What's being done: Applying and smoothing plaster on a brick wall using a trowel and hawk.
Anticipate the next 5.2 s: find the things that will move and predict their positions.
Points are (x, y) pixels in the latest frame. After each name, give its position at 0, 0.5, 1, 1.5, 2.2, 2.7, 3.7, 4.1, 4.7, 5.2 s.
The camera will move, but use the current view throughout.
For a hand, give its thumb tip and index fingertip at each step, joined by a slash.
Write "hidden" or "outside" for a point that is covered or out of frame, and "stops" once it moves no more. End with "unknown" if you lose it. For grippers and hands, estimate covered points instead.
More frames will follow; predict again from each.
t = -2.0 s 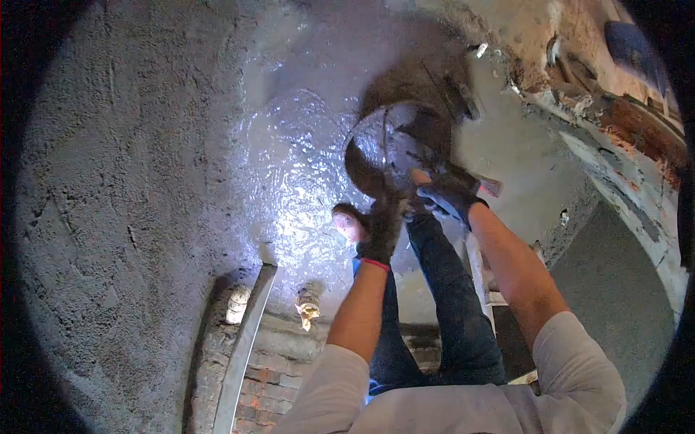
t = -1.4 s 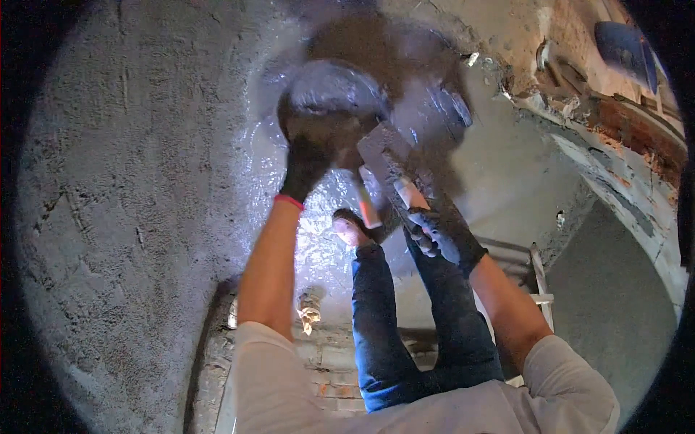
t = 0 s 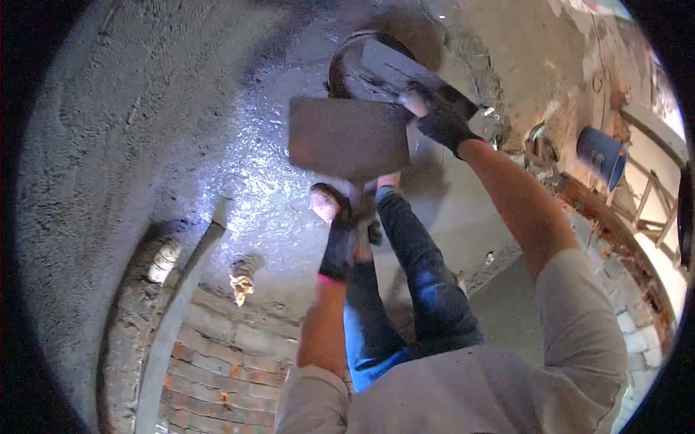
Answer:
long steel plastering trowel: (413, 78) (398, 59) (403, 50) (373, 129) (398, 91) (373, 84) (392, 65) (387, 128) (396, 96) (428, 172)
plaster hawk with orange handle: (349, 141) (331, 177) (344, 159) (341, 159) (337, 154) (308, 170) (349, 140) (345, 138) (353, 146) (363, 166)
left hand: (364, 210)/(370, 203) (362, 201)/(368, 205) (367, 189)/(374, 190) (371, 192)/(378, 192) (361, 185)/(365, 181) (345, 198)/(349, 192) (337, 185)/(332, 178) (339, 185)/(334, 178) (337, 182)/(337, 180) (348, 208)/(343, 211)
right hand: (409, 103)/(414, 90) (378, 98)/(375, 87) (402, 83)/(408, 75) (379, 109)/(373, 118) (399, 117)/(399, 111) (380, 115)/(379, 108) (383, 86)/(387, 78) (397, 155)/(397, 133) (403, 123)/(406, 112) (427, 204)/(423, 176)

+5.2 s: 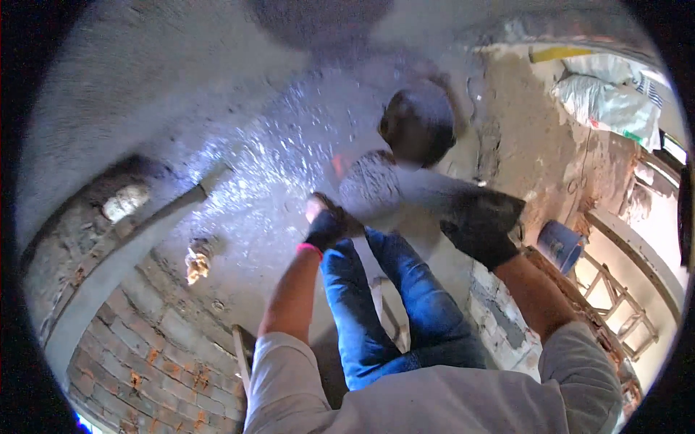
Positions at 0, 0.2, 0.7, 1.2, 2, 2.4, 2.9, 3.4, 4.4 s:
long steel plastering trowel: (456, 197) (537, 241) hidden hidden hidden hidden hidden hidden hidden
plaster hawk with orange handle: (371, 190) (405, 194) hidden hidden hidden hidden hidden hidden hidden
left hand: (348, 220)/(341, 222) (377, 252)/(373, 248) outside/(504, 428) unknown
right hand: (447, 222)/(451, 199) (522, 284)/(531, 257) (620, 360)/(633, 341) unknown

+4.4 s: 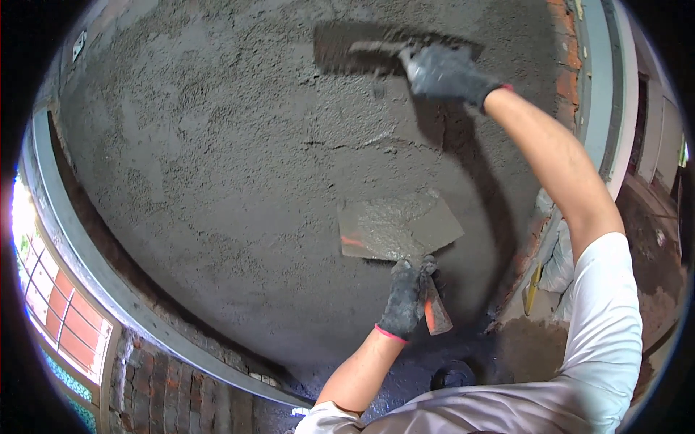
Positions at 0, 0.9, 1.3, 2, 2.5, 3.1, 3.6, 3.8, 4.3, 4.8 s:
long steel plastering trowel: (393, 50) (404, 73) (438, 82) (395, 164) (309, 50) (345, 121) (370, 36) (366, 117) (351, 267) (288, 200)
plaster hawk with orange handle: (397, 227) (399, 226) (400, 228) (358, 213) (332, 252) (331, 253) (333, 253) (334, 255) (307, 244) (305, 273)
left hand: (429, 266)/(434, 264) (424, 265)/(429, 263) (419, 268)/(430, 262) (391, 274)/(386, 265) (351, 297)/(359, 292) (352, 295)/(357, 291) (343, 296)/(355, 290) (346, 298)/(354, 289) (342, 294)/(343, 293) (318, 330)/(317, 323)
right hand: (418, 73)/(421, 64) (430, 96)/(424, 83) (448, 107)/(442, 80) (423, 194)/(412, 171) (336, 73)/(342, 64) (368, 138)/(361, 122) (412, 37)/(413, 23) (389, 147)/(376, 122) (386, 285)/(367, 262) (319, 225)/(321, 216)

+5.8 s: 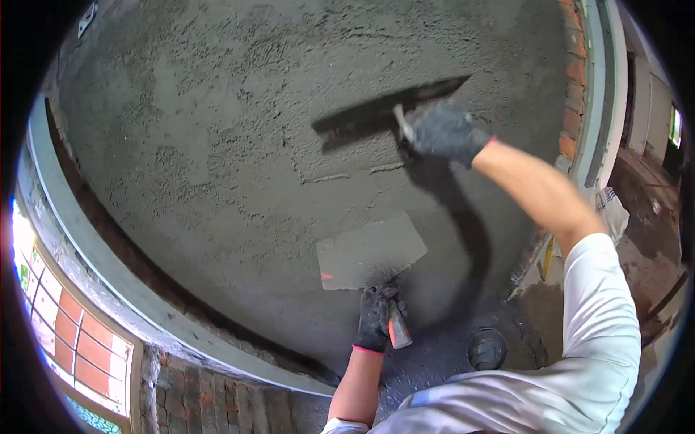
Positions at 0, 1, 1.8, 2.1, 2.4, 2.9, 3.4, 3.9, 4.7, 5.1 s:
long steel plastering trowel: (391, 106) (404, 150) (411, 220) (449, 260) (445, 293) (504, 366) (504, 339) (490, 355) (479, 363) (491, 357)
plaster hawk with orange handle: (369, 253) (397, 250) (380, 266) (393, 271) (427, 321) (426, 385) (453, 389) (455, 388) (455, 385) (455, 378)
left hand: (393, 291)/(393, 283) (418, 282)/(421, 280) (407, 293)/(410, 289) (398, 330)/(398, 318) (434, 354)/(431, 354) (418, 402)/(413, 404) (435, 403)/(434, 401) (438, 398)/(436, 399) stops
right hand: (414, 117)/(406, 98) (423, 165)/(413, 147) (436, 254)/(427, 230) (465, 276)/(451, 257) (449, 318)/(447, 302) (496, 374)/(500, 371) (499, 348)/(496, 341) (485, 365)/(485, 361) (476, 373)/(479, 370) (484, 370)/(492, 364)

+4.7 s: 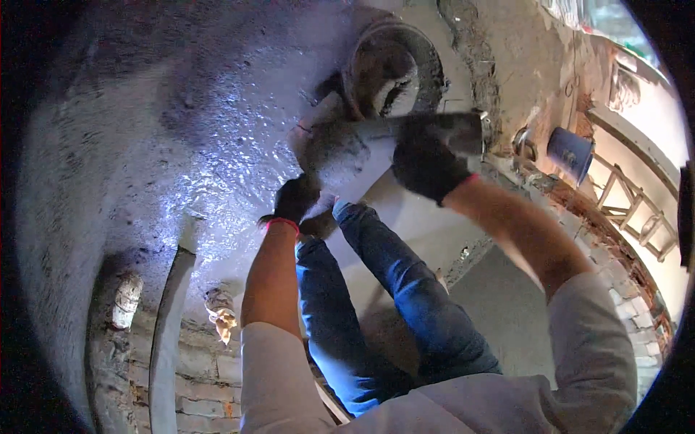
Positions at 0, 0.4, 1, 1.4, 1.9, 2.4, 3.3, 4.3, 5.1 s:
long steel plastering trowel: (407, 132) (512, 237) hidden hidden hidden hidden hidden hidden hidden
plaster hawk with orange handle: (339, 152) (355, 194) hidden hidden hidden hidden hidden hidden hidden
left hand: (313, 188)/(304, 187) (344, 265)/(329, 243) unknown
right hand: (407, 169)/(411, 157) (490, 291)/(507, 259) unknown

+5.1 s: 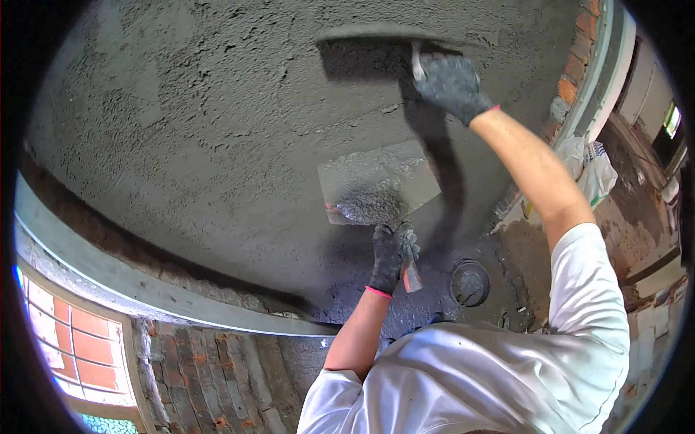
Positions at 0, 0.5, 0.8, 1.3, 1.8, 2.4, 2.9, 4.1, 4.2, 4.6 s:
long steel plastering trowel: (404, 42) (409, 63) (440, 26) (373, 106) (402, 49) (470, 146) (475, 85) (482, 46) (484, 32) (533, 27)
plaster hawk with orange handle: (378, 186) (408, 180) (409, 179) (386, 193) (407, 192) (449, 178) (477, 148) (463, 160) (465, 161) (469, 158)
left hand: (408, 226)/(408, 226) (438, 217)/(436, 216) (439, 216)/(435, 211) (422, 215)/(422, 214) (433, 225)/(430, 224) (477, 200)/(474, 198) (497, 193)/(493, 188) (478, 194)/(484, 195) (482, 194)/(485, 195) (487, 189)/(490, 190)
right hand: (419, 77)/(421, 62) (434, 94)/(434, 84) (452, 64)/(451, 47) (384, 146)/(381, 113) (406, 89)/(404, 65) (489, 165)/(486, 156) (496, 109)/(484, 95) (499, 68)/(493, 53) (500, 55)/(492, 39) (524, 42)/(520, 22)

